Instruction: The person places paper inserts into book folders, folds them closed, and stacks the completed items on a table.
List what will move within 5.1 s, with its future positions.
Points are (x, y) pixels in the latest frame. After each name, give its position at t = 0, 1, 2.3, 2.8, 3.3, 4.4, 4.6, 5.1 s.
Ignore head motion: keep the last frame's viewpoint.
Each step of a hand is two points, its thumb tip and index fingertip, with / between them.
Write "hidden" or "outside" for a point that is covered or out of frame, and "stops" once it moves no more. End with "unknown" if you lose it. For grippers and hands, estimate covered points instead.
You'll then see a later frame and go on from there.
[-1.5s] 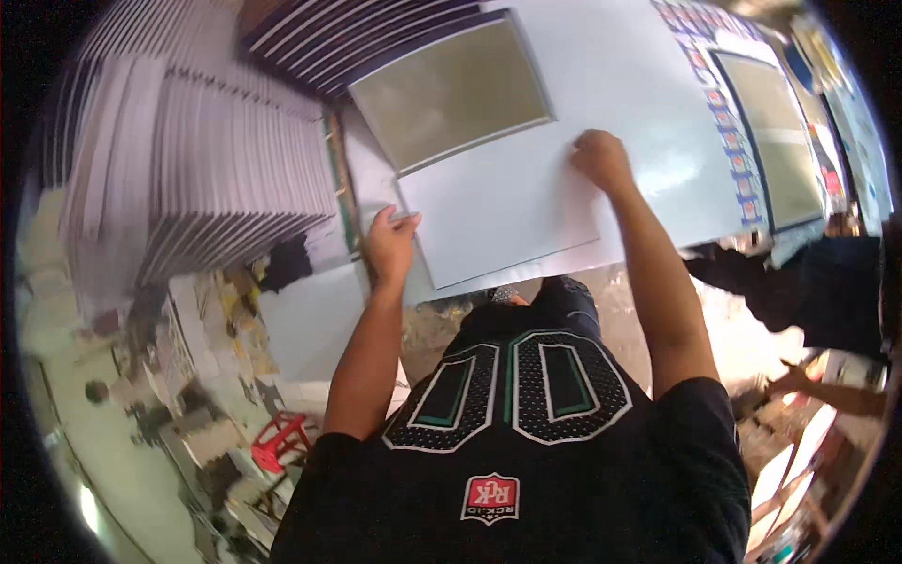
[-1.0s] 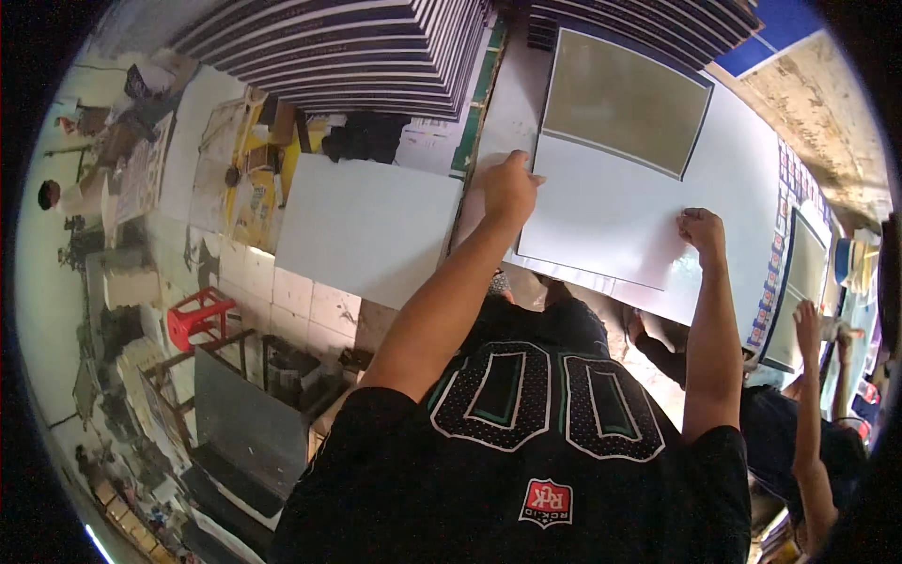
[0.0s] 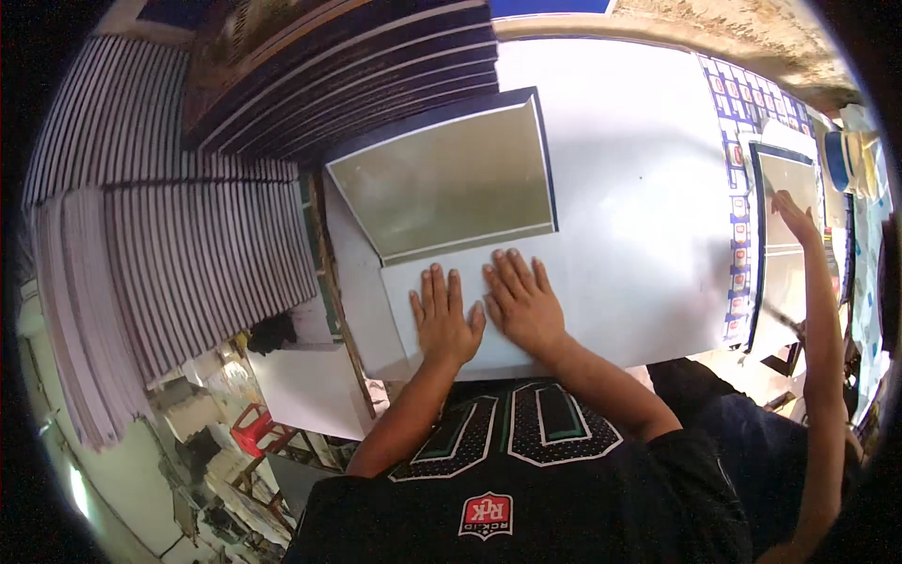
navy hardcover book folder: (451, 190) (489, 200) (544, 240) (547, 241) (536, 244) (449, 305) (462, 302) (460, 303)
left hand: (475, 304)/(450, 269) (482, 371)/(469, 342) (427, 354)/(429, 332) (424, 351)/(430, 330) (425, 347)/(432, 328) (434, 320)/(435, 303) (429, 319)/(419, 307) (444, 316)/(405, 294)
right hand: (492, 295)/(491, 263) (586, 189)/(581, 164) (614, 169)/(574, 199) (622, 182)/(582, 199) (618, 204)/(575, 208) (449, 331)/(440, 271) (449, 327)/(444, 270) (451, 322)/(444, 271)

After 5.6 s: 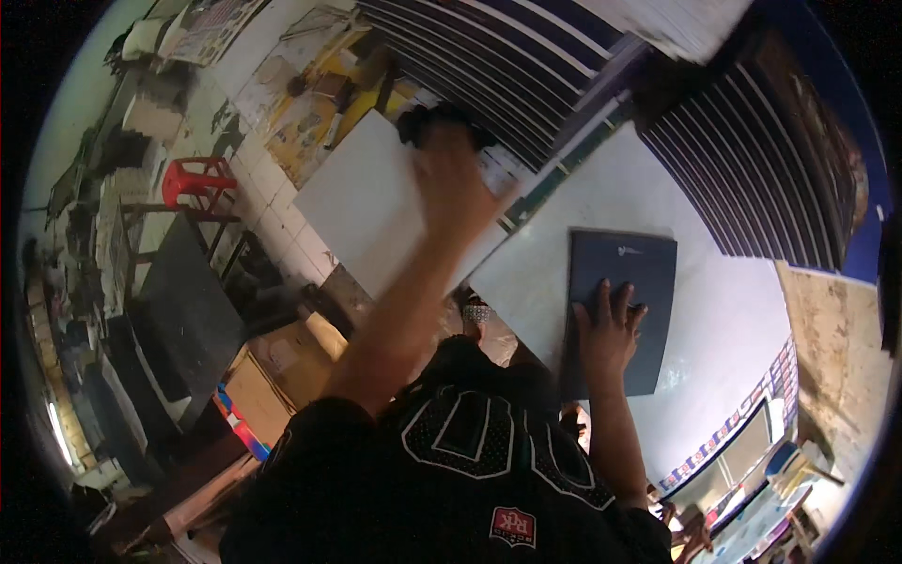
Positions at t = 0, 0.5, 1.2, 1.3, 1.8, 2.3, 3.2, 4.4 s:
navy hardcover book folder: (620, 310) (613, 309) (613, 307) (612, 308) (614, 313) (617, 314) (624, 358) (828, 146)
black cloth: (440, 127) (539, 204) (553, 225) (516, 167) (433, 131) stops
left hand: (516, 173)/(458, 121) (525, 209)/(530, 192) (538, 213)/(556, 207) (506, 167)/(516, 158) (449, 158)/(445, 110) (576, 382)/(558, 385) (569, 295)/(574, 296) (559, 281)/(566, 258)
right hand: (576, 304)/(606, 280) (570, 302)/(598, 277) (571, 300)/(600, 274) (571, 299)/(599, 274) (579, 298)/(611, 272) (581, 299)/(613, 270) (675, 408)/(699, 380) (834, 169)/(832, 157)

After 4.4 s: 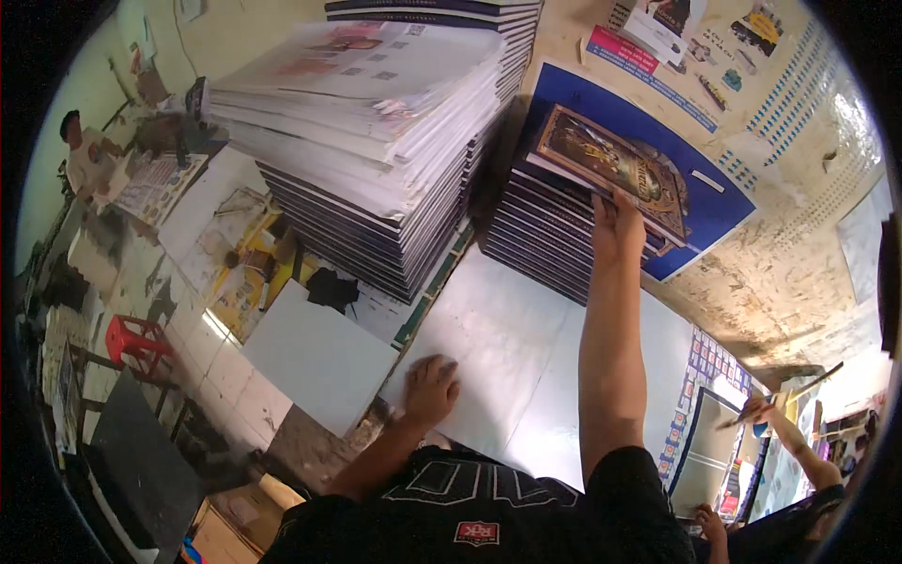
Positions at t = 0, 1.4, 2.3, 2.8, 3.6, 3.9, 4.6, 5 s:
navy hardcover book folder: (708, 454) (708, 454) (708, 454) (708, 454) (708, 454) (708, 454) (588, 442) (531, 362)
left hand: (455, 381)/(454, 362) (451, 382)/(449, 366) (454, 383)/(450, 365) (455, 385)/(451, 359) (460, 391)/(454, 370) (546, 391)/(540, 384) (574, 373)/(571, 383) (502, 286)/(496, 292)
right hand: (620, 185)/(619, 177) (676, 266)/(666, 259) (676, 261)/(667, 249) (502, 421)/(517, 405) (491, 424)/(502, 413) (565, 391)/(578, 382) (658, 416)/(656, 420) (602, 350)/(609, 344)

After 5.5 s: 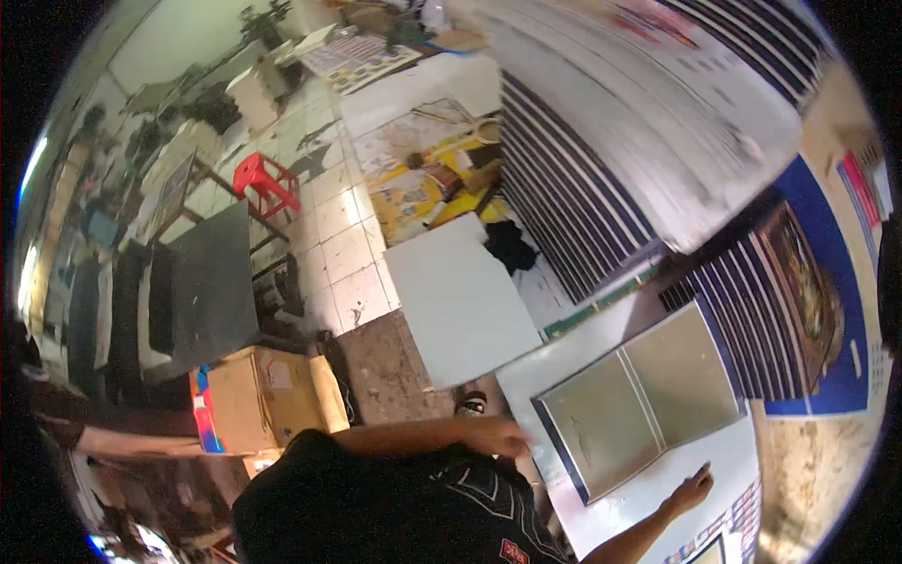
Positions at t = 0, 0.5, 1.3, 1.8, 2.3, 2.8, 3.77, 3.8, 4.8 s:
white paper insert: (459, 299) (461, 300) (457, 333) (549, 452) (631, 456) (630, 429) (631, 417) stops
left hand: (522, 453)/(528, 446) (453, 333)/(472, 332) (375, 366)/(383, 375) (469, 363)/(489, 331) (580, 364)/(579, 357) (570, 361)/(561, 352) (568, 369)/(567, 359) (567, 369)/(565, 359) (568, 366)/(569, 345)
right hand: (708, 461)/(697, 470) (602, 331)/(609, 342) (501, 412)/(488, 379) (599, 515)/(618, 506) (632, 495)/(645, 489) (623, 482)/(624, 478) stops

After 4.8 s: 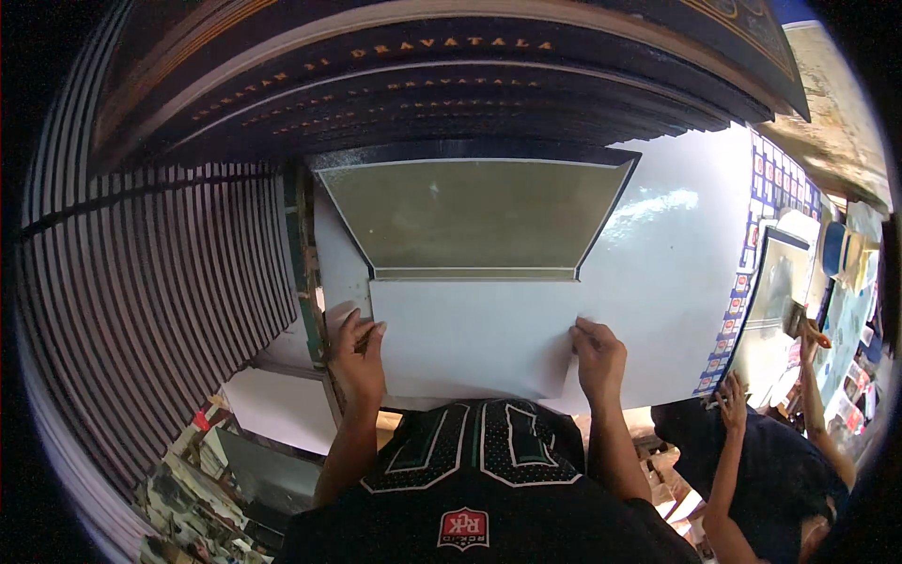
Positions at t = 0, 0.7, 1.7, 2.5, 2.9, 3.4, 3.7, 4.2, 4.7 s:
navy hardcover book folder: (476, 226) (476, 226) (476, 226) (476, 226) (476, 226) (476, 226) (476, 226) (476, 226) (471, 207)
white paper insert: (474, 338) (474, 338) (474, 340) (468, 312) (466, 300) (475, 299) (483, 303) (486, 303) (459, 319)
left hand: (380, 325)/(358, 308) (379, 323)/(358, 308) (379, 323)/(359, 307) (362, 289)/(343, 273) (362, 277)/(342, 259) (381, 281)/(361, 260) (395, 287)/(373, 269) (400, 288)/(378, 268) (500, 313)/(462, 274)
right hand: (576, 328)/(577, 320) (577, 324)/(580, 315) (577, 324)/(578, 316) (563, 296)/(565, 289) (564, 278)/(568, 268) (578, 275)/(588, 266) (592, 276)/(593, 278) (592, 288)/(597, 275) (599, 181)/(601, 141)

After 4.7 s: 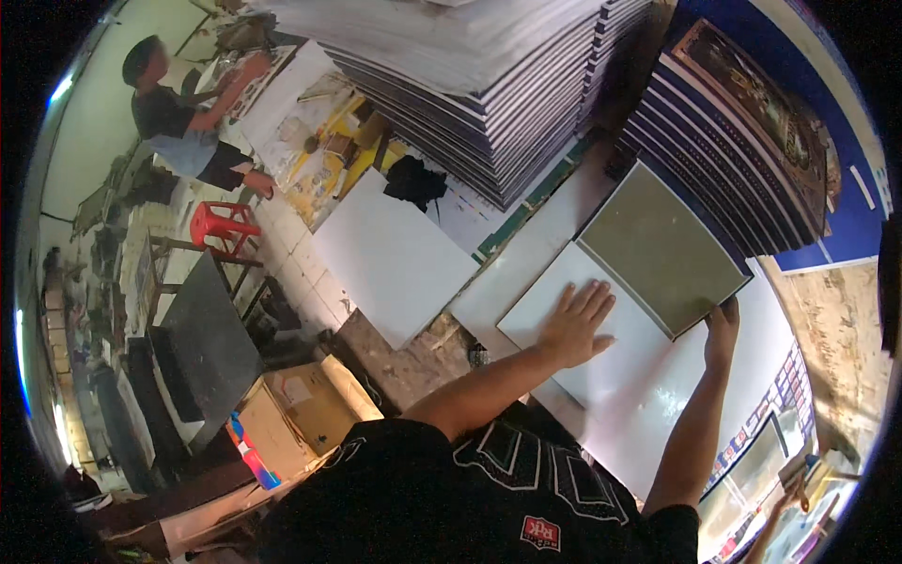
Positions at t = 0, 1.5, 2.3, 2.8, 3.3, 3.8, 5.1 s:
navy hardcover book folder: (657, 254) (668, 351) (641, 361) (559, 354) (553, 354) (555, 354) (549, 412)
white paper insert: (581, 321) (554, 349) (562, 351) hidden hidden hidden hidden
left hand: (611, 336)/(610, 293) (494, 364)/(514, 357) (504, 358)/(526, 357) (520, 362)/(523, 322) (523, 368)/(521, 315) (520, 410)/(514, 387) (529, 366)/(533, 342)
right hand: (713, 296)/(723, 279) (712, 338)/(678, 330) (638, 364)/(634, 312) (521, 352)/(567, 308) (518, 352)/(569, 312) (530, 342)/(565, 310) (645, 386)/(672, 348)

